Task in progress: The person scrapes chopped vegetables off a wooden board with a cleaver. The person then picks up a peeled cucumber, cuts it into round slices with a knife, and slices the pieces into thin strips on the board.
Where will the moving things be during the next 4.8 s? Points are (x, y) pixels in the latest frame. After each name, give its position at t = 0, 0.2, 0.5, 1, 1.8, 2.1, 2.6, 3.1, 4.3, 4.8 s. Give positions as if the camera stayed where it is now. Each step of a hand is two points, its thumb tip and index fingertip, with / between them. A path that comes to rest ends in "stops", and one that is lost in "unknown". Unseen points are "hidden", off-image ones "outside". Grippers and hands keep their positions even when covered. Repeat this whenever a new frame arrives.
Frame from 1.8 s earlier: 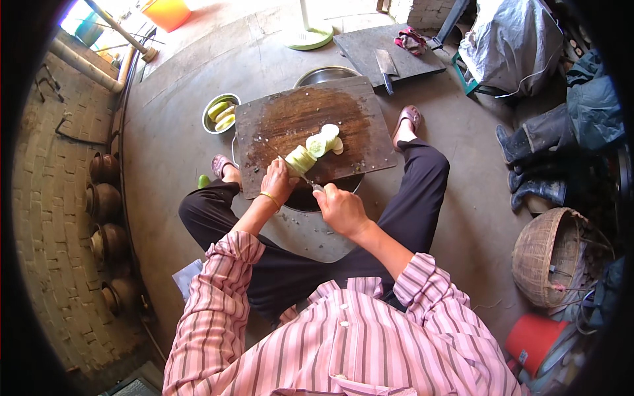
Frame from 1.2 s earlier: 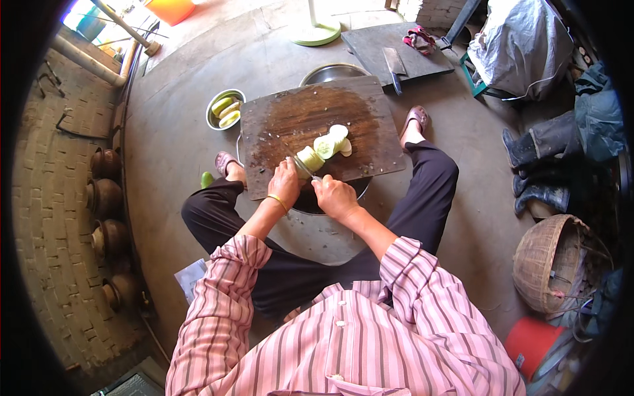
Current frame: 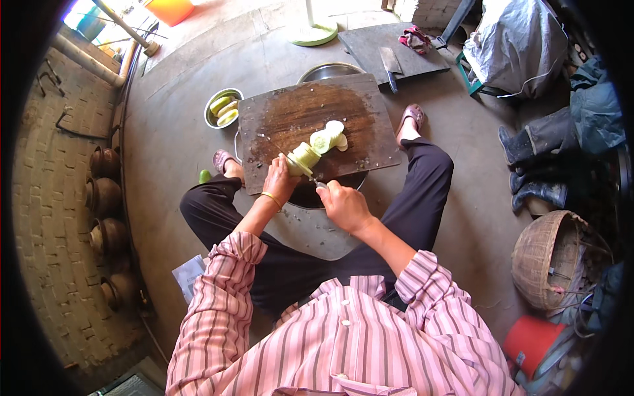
steel cleaver: (297, 167) (297, 168) (295, 164) (294, 147) (293, 170) (291, 168) (291, 167) (291, 167) (288, 163) (300, 157)
right hand: (322, 190)/(334, 196) (324, 198)/(337, 202) (315, 188)/(327, 193) (327, 152)/(334, 168) (324, 199)/(338, 201) (318, 193)/(331, 198) (318, 189)/(330, 193) (312, 190)/(326, 194) (308, 183)/(321, 188) (322, 171)/(330, 182)

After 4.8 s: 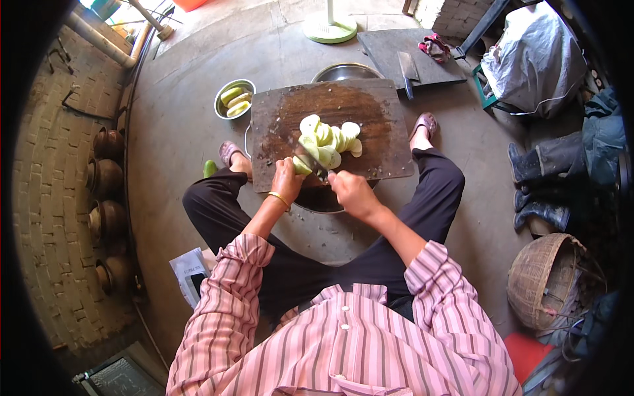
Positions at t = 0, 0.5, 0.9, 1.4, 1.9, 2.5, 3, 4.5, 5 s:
steel cleaver: (309, 160) (299, 171) (304, 167) (308, 161) (303, 158) stops
left hand: (302, 177)/(292, 164) (302, 177)/(297, 169) (301, 177)/(291, 164) (301, 167)/(293, 165) (302, 170)/(294, 169) (303, 169)/(295, 169) (305, 172)/(295, 171) (303, 172)/(295, 178) (305, 172)/(295, 178)
right hand: (331, 177)/(337, 188) (321, 197)/(334, 202) (319, 183)/(329, 191) (335, 180)/(342, 193) (331, 180)/(339, 193) (336, 180)/(341, 194) (333, 181)/(338, 196) (337, 177)/(340, 196) (322, 180)/(328, 193)

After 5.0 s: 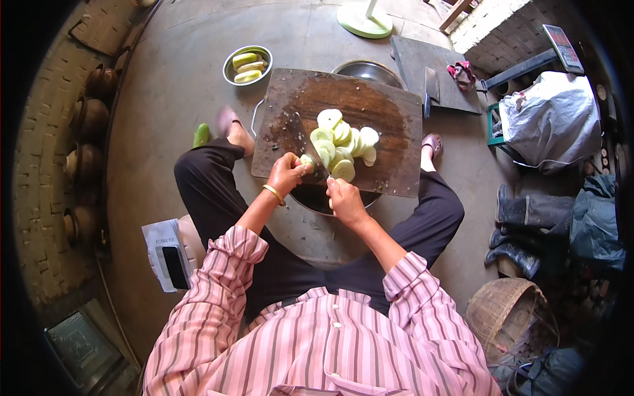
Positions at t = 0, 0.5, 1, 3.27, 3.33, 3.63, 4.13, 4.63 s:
steel cleaver: (316, 150) (318, 155) (311, 151) (406, 153) (406, 153) (404, 153) (402, 152) (409, 157)
left hand: (311, 165)/(299, 169) (309, 164)/(299, 168) (309, 166)/(298, 171) (326, 171)/(322, 166) (327, 170)/(323, 165) (329, 169)/(326, 163) (333, 166)/(330, 160) (321, 196)/(315, 198)
right hand: (330, 181)/(331, 193) (348, 188)/(345, 206) (338, 182)/(337, 200) (417, 195)/(397, 200) stops

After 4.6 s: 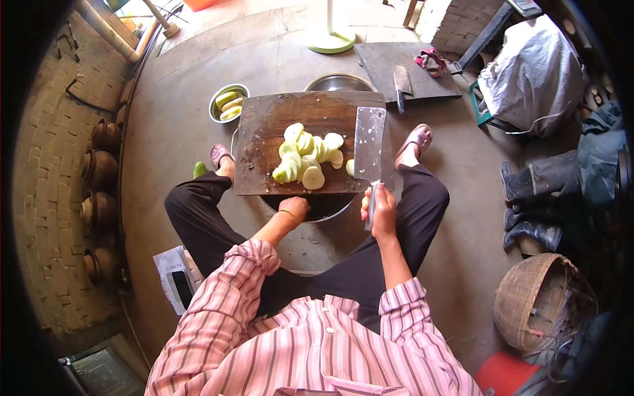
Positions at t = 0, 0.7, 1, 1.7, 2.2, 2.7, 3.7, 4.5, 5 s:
steel cleaver: (369, 148) (379, 135) (368, 134) (366, 145) (366, 146) (357, 150) (349, 147) (341, 149) (328, 143)
wooden cutting board: (312, 142) (306, 137) (307, 139) (303, 149) (304, 153) (307, 153) (311, 151) stops
pile of round cucumber slices: (306, 156) (295, 156) (297, 156) (293, 169) (291, 171) (279, 171) (263, 164) stops
left hand: (307, 208)/(303, 211) (262, 163)/(258, 146) (244, 168)/(237, 162) (246, 183)/(238, 176) (340, 190)/(343, 178) (312, 168)/(314, 157) (305, 193)/(311, 184) (325, 165)/(335, 154) (324, 167)/(335, 156)
right hand: (383, 185)/(368, 195) (377, 176)/(388, 177) (373, 171)/(385, 163) (370, 185)/(380, 174) (372, 184)/(380, 177) (364, 183)/(370, 175) (355, 182)/(362, 183) (352, 182)/(361, 185) (345, 177)/(350, 181)

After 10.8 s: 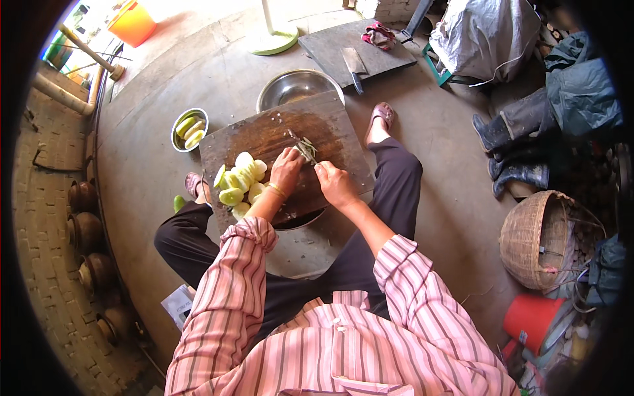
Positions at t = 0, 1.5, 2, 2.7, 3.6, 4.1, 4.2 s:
steel cleaver: (303, 148) (301, 150) (298, 151) (291, 153) stops
left hand: (299, 168)/(306, 161) (294, 177)/(304, 163) (296, 176)/(303, 164) (295, 176)/(299, 165) (294, 179)/(299, 166) (282, 159)/(282, 157) (286, 161)/(286, 166)

